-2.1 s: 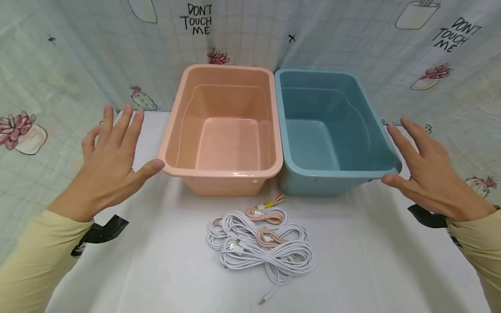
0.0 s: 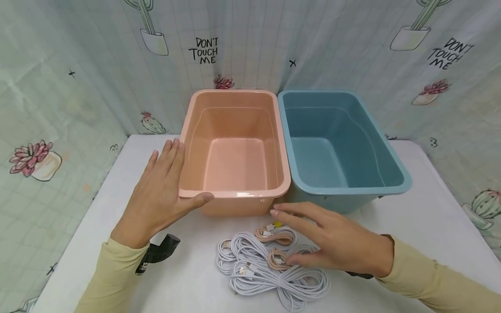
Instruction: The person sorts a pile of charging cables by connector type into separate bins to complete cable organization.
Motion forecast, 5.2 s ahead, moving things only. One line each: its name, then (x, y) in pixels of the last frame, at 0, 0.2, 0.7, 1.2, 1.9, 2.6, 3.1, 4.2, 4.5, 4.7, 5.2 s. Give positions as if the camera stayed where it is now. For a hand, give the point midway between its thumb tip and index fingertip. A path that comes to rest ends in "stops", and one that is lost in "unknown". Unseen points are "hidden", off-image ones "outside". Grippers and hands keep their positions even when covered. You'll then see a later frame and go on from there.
peach coiled charging cable: (278, 260) (278, 260) (278, 260) (279, 261) (278, 262) (283, 264) (284, 264) (284, 250) (284, 249) (283, 248) (283, 237)
right hand: (280, 241) (275, 248) (272, 253) (272, 260) (273, 265) (280, 269) (285, 272) (285, 255) (285, 254) (285, 253) (285, 242)

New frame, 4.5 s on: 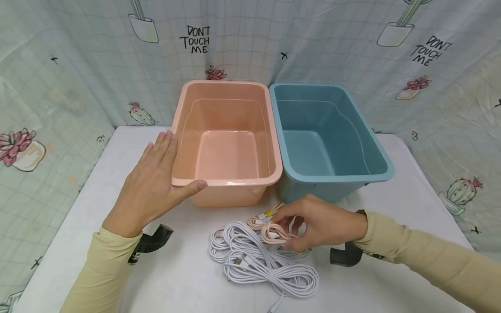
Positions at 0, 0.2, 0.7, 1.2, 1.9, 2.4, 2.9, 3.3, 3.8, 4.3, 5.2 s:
peach coiled charging cable: (276, 234) (276, 233) (277, 221) (278, 201) (270, 169) (256, 141) (247, 121) (240, 112) (229, 111) (230, 119) (230, 119)
right hand: (277, 240) (277, 239) (277, 228) (278, 208) (267, 171) (254, 143) (242, 123) (233, 112) (223, 111) (224, 119) (225, 117)

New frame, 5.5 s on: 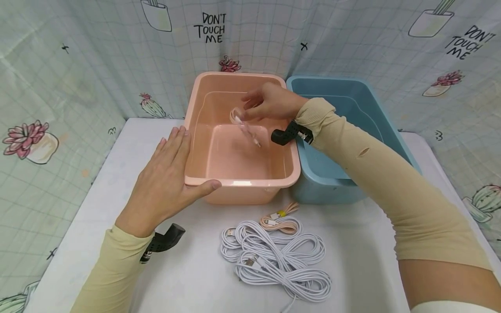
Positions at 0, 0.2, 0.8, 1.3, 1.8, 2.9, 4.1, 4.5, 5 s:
peach coiled charging cable: (245, 128) (241, 148) stops
right hand: (238, 109) (236, 109) (236, 108) (244, 110) (248, 130) (272, 211) (272, 230) (269, 224) (270, 225)

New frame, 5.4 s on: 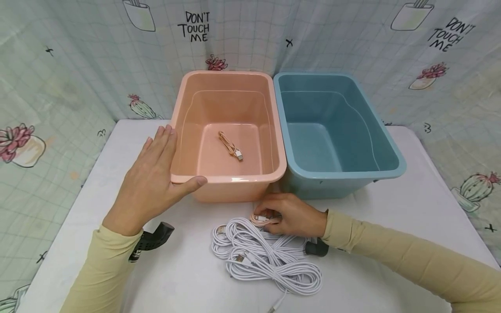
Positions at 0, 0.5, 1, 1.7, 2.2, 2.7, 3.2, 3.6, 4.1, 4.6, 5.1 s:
peach coiled charging cable: (264, 220) (264, 222) (264, 221) (265, 223) (261, 227) (256, 231) (249, 226) (250, 207) (245, 175) (227, 144) (221, 117)
right hand: (258, 223) (261, 222) (263, 222) (265, 223) (264, 226) (264, 227) (263, 222) (263, 205) (257, 171) (243, 143) (234, 117)

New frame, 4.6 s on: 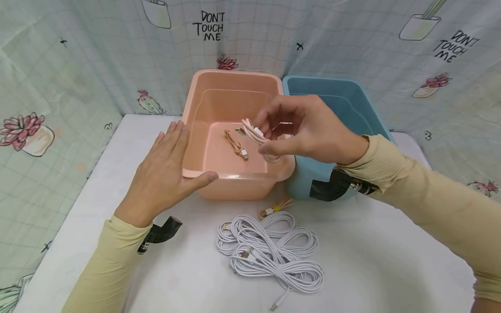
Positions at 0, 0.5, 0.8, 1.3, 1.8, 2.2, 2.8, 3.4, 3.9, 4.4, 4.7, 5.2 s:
peach coiled charging cable: (259, 139) (250, 113) (247, 106) (241, 97) (239, 92) (236, 95) (237, 104) (239, 107) (253, 126) stops
right hand: (259, 141) (250, 116) (245, 107) (236, 98) (235, 93) (231, 98) (233, 106) (235, 109) (234, 106) (235, 104) (231, 107) (228, 124)

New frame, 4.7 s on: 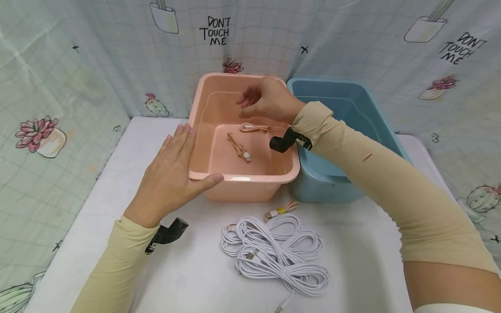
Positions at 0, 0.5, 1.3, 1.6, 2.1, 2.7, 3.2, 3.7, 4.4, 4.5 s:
right hand: (236, 110) (233, 127) (248, 158) (255, 175) (267, 206) (276, 225) (277, 224) (279, 218) (272, 212) (272, 212)

